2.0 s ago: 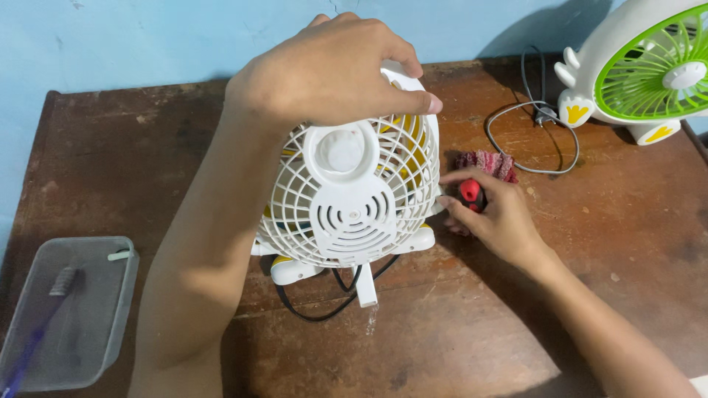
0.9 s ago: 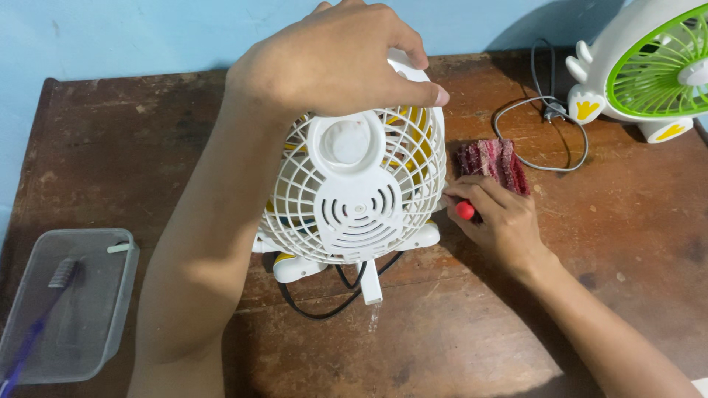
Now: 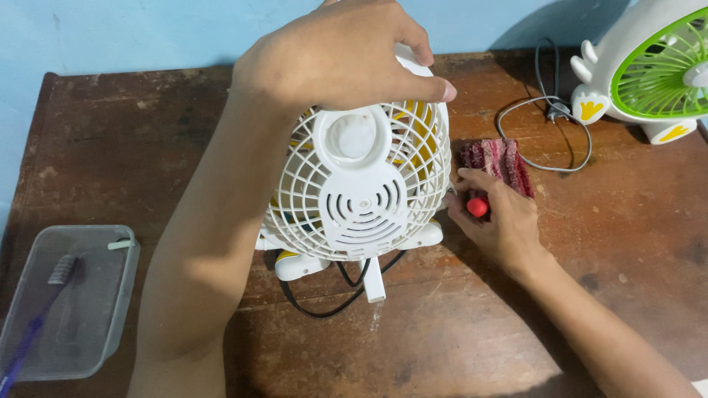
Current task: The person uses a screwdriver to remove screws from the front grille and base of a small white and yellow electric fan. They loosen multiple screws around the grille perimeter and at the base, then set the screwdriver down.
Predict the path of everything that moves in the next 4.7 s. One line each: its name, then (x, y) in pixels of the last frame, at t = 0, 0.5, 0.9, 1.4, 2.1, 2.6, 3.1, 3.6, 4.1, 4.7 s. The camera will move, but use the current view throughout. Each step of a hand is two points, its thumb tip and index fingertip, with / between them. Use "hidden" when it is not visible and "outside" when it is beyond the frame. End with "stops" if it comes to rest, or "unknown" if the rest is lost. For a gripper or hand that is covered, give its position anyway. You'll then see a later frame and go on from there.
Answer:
red and black screwdriver: (478, 207) (476, 208) (486, 197) (483, 182) (569, 200) (530, 200) (529, 212) (522, 221) (511, 236) (566, 221)
left hand: (443, 97)/(415, 67) (432, 97)/(405, 70) (432, 99)/(403, 75) (432, 97)/(404, 58) (422, 91)/(399, 65) (421, 91)/(399, 65) (420, 88)/(398, 66) (420, 89)/(396, 66) (424, 92)/(399, 68) (428, 95)/(403, 71)
right hand: (450, 202)/(463, 176) (451, 202)/(460, 178) (456, 196)/(468, 163) (450, 189)/(449, 164) (607, 207)/(564, 187) (543, 217)/(529, 184) (525, 221)/(522, 193) (517, 232)/(518, 203) (486, 240)/(505, 219) (573, 209)/(561, 194)

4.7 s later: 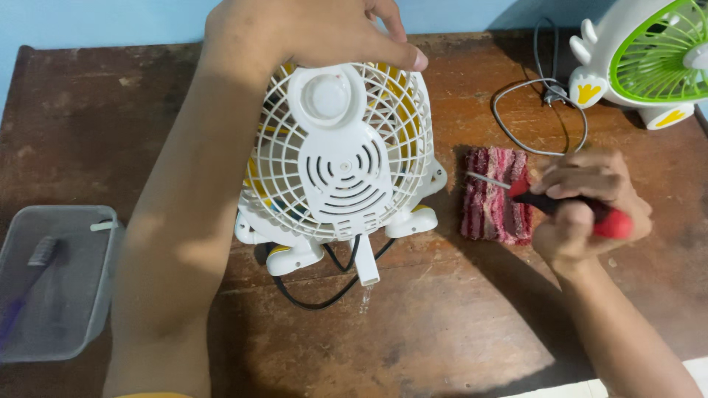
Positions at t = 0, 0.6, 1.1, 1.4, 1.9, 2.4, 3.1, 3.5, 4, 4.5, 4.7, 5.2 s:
white and yellow electric fan: (337, 150) (330, 169) (332, 177) (331, 178) (331, 177) (329, 181) (326, 177) (325, 175) (326, 174) stops
red and black screwdriver: (555, 203) (466, 182) (450, 197) (440, 204) (460, 188) (467, 191) (462, 183) (458, 189) (462, 185) (461, 184) (475, 176) (517, 170)
left hand: (417, 69)/(392, 44) (388, 80)/(370, 85) (381, 92)/(365, 96) (381, 94)/(364, 95) (382, 93)/(363, 99) (385, 86)/(369, 76) (420, 174)/(401, 149) (418, 171)/(397, 150) (418, 174)/(399, 147) (420, 173)/(400, 146) (420, 174)/(400, 147) (417, 169)/(405, 140)
right hand: (564, 191)/(552, 176) (436, 194)/(440, 175) (437, 200)/(436, 186) (435, 210)/(433, 187) (440, 198)/(442, 180) (442, 195)/(436, 177) (439, 192)/(436, 176) (437, 197)/(438, 180) (440, 194)/(439, 177) (440, 194)/(439, 176) (448, 187)/(449, 172) (517, 176)/(540, 147)

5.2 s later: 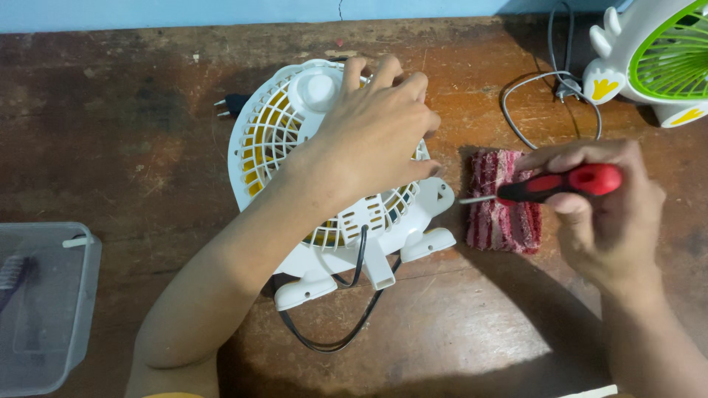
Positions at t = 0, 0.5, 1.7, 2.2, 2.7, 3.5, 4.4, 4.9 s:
white and yellow electric fan: (333, 171) (331, 174) (331, 174) (317, 184) (312, 180) stops
red and black screwdriver: (547, 187) (525, 188) (547, 170) (441, 156) (472, 157) (449, 169) (503, 150) (503, 152)
left hand: (431, 174)/(418, 141) (429, 176)/(420, 141) (432, 179)/(416, 148) (403, 180)/(391, 146) (412, 177)/(393, 151) (410, 178)/(393, 150) (412, 178)/(397, 148) (412, 177)/(399, 145)
right hand: (548, 196)/(571, 162) (519, 199)/(554, 166) (558, 166)/(582, 150) (428, 168)/(438, 154) (447, 178)/(445, 169) (420, 190)/(435, 185) (488, 156)/(528, 128) (488, 157)/(527, 124)

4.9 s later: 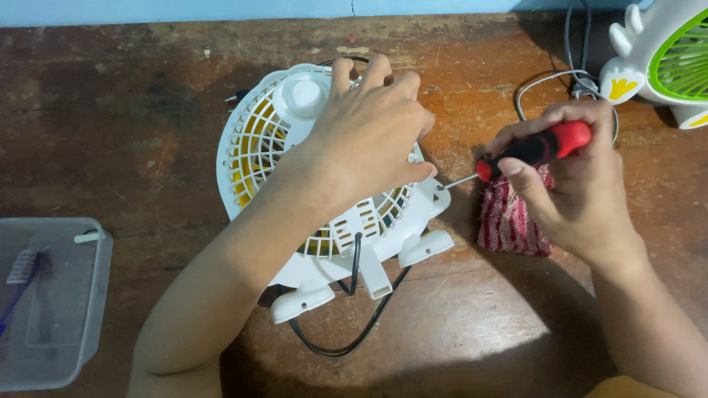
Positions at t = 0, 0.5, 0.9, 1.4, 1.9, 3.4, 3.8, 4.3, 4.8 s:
red and black screwdriver: (523, 153) (511, 162) (504, 159) (487, 165) (488, 157) (484, 162) (486, 162) (483, 166) (480, 161)
left hand: (426, 177)/(413, 144) (424, 177)/(410, 142) (424, 176)/(411, 145) (425, 178)/(407, 139) (411, 172)/(395, 135) (421, 181)/(407, 145) (419, 181)/(403, 145) (417, 177)/(401, 146) (418, 175)/(406, 143)
right hand: (507, 158)/(550, 124) (485, 172)/(532, 133) (509, 162)/(525, 120) (470, 172)/(497, 129) (459, 152)/(499, 131) (480, 156)/(486, 128) (493, 151)/(491, 134) (479, 158)/(485, 130) (497, 153)/(490, 134)

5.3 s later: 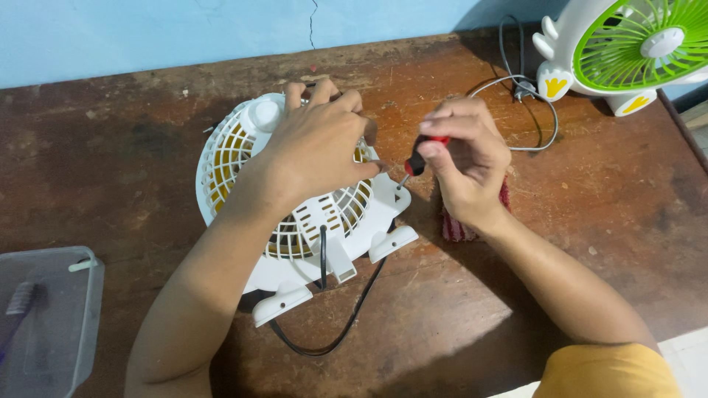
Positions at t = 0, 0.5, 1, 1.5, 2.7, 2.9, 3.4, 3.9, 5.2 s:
white and yellow electric fan: (295, 191) (297, 190) (296, 189) (296, 190) (297, 188) (297, 190) (295, 190) (297, 192) (298, 167)
red and black screwdriver: (420, 157) (416, 154) (410, 167) (413, 151) (409, 161) (413, 163) (408, 163) hidden (466, 193)
left hand: (375, 175)/(359, 145) (379, 174)/(364, 147) (378, 174)/(360, 147) (378, 173)/(365, 147) (382, 174)/(364, 147) (382, 176)/(366, 147) (382, 175)/(357, 147) (382, 166)/(367, 136) (263, 60)/(258, 96)
right hand: (425, 144)/(424, 126) (429, 147)/(415, 129) (411, 149)/(405, 134) (419, 148)/(416, 118) (413, 151)/(412, 134) (415, 153)/(413, 131) (420, 155)/(402, 132) (387, 170)/(412, 156) (459, 210)/(465, 176)

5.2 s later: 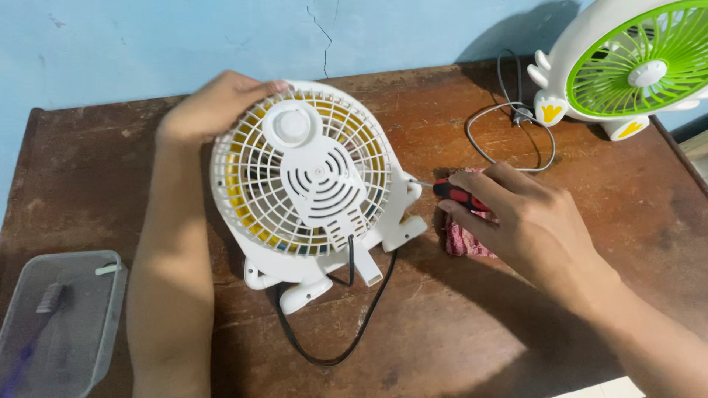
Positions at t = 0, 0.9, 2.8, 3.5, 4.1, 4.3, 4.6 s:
white and yellow electric fan: (309, 180) (308, 115) (291, 126) (289, 122) (288, 118) (294, 115) (302, 120)
red and black screwdriver: (456, 193) (452, 179) (434, 155) (428, 163) (440, 136) (423, 158) (428, 168)
left hand: (282, 87)/(275, 118) (310, 9)/(304, 10) (246, 27)/(230, 38) unknown
right hand: (450, 209)/(454, 179) (448, 188)/(454, 169) (426, 157)/(443, 154) (418, 149)/(421, 164) (420, 144)/(414, 136) (403, 148)/(394, 147) (409, 148)/(396, 157)

